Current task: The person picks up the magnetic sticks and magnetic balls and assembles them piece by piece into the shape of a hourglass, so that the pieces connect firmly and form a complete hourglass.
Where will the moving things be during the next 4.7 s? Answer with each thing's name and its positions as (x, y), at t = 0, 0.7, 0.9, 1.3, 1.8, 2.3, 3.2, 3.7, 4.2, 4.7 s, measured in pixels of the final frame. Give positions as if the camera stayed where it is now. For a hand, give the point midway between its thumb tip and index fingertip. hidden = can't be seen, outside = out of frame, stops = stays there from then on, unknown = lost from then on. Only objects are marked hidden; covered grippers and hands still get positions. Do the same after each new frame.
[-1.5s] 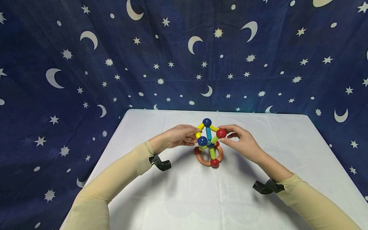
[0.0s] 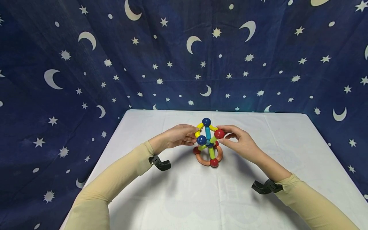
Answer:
curved yellow magnetic stick: (214, 128) (214, 128) (214, 128) (214, 128) (214, 128) (214, 128) (246, 135) (243, 137) stops
right hand: (220, 134) (223, 130) (230, 123) (229, 118) (219, 129) (219, 131) (251, 137) (249, 137) (244, 136) (245, 138)

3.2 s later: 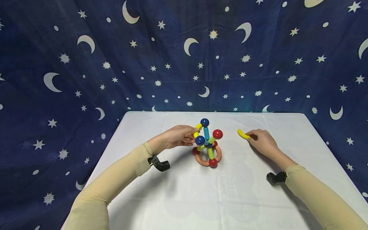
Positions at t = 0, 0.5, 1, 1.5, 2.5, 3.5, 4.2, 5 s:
curved yellow magnetic stick: (243, 135) (241, 136) (240, 137) (239, 136) (232, 124) (226, 124) (220, 125) (218, 124)
right hand: (249, 137) (247, 136) (242, 136) (244, 138) (231, 125) (226, 123) (220, 123) (219, 123)

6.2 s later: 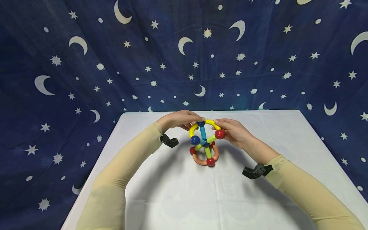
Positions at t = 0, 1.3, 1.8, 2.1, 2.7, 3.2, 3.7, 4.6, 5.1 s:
red magnetic ball: (220, 134) (220, 134) (220, 133) (216, 127) (201, 120) stops
curved yellow magnetic stick: (214, 123) (214, 124) (213, 123) (205, 120) (190, 120) stops
curved yellow magnetic stick: (195, 126) (195, 126) (195, 126) (195, 126) (195, 126) hidden hidden hidden (222, 131)
multicolored magnetic hourglass structure: (205, 143) (205, 143) (205, 143) (203, 142) (196, 141) stops
left hand: (204, 122) (205, 122) (203, 122) (197, 124) (184, 129) stops
right hand: (216, 122) (213, 163) (212, 162) (214, 157) (208, 147) (207, 139) (205, 121) (203, 126) (223, 131)

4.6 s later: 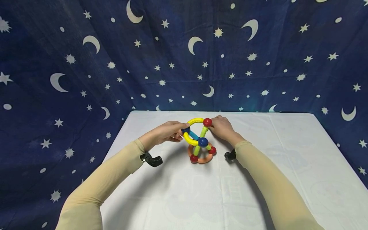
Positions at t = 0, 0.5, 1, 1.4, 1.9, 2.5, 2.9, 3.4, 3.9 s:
curved yellow magnetic stick: hidden (230, 133) (252, 143) (253, 144) (254, 148) (254, 148) (250, 146) (235, 138) (220, 138)
right hand: (210, 127) (232, 133) (254, 143) (255, 144) (255, 144) (254, 147) (251, 144) (236, 136) (222, 137)

